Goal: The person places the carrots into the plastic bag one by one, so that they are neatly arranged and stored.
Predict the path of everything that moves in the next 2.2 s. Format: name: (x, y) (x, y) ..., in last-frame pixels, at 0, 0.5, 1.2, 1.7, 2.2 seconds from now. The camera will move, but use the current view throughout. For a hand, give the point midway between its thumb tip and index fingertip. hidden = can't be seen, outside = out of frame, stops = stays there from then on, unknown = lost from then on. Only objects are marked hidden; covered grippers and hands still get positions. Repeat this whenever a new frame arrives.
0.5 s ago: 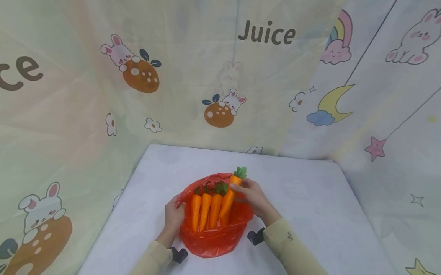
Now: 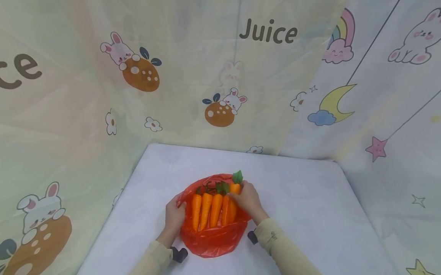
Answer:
right hand: (235, 190) (234, 197) (236, 199) stops

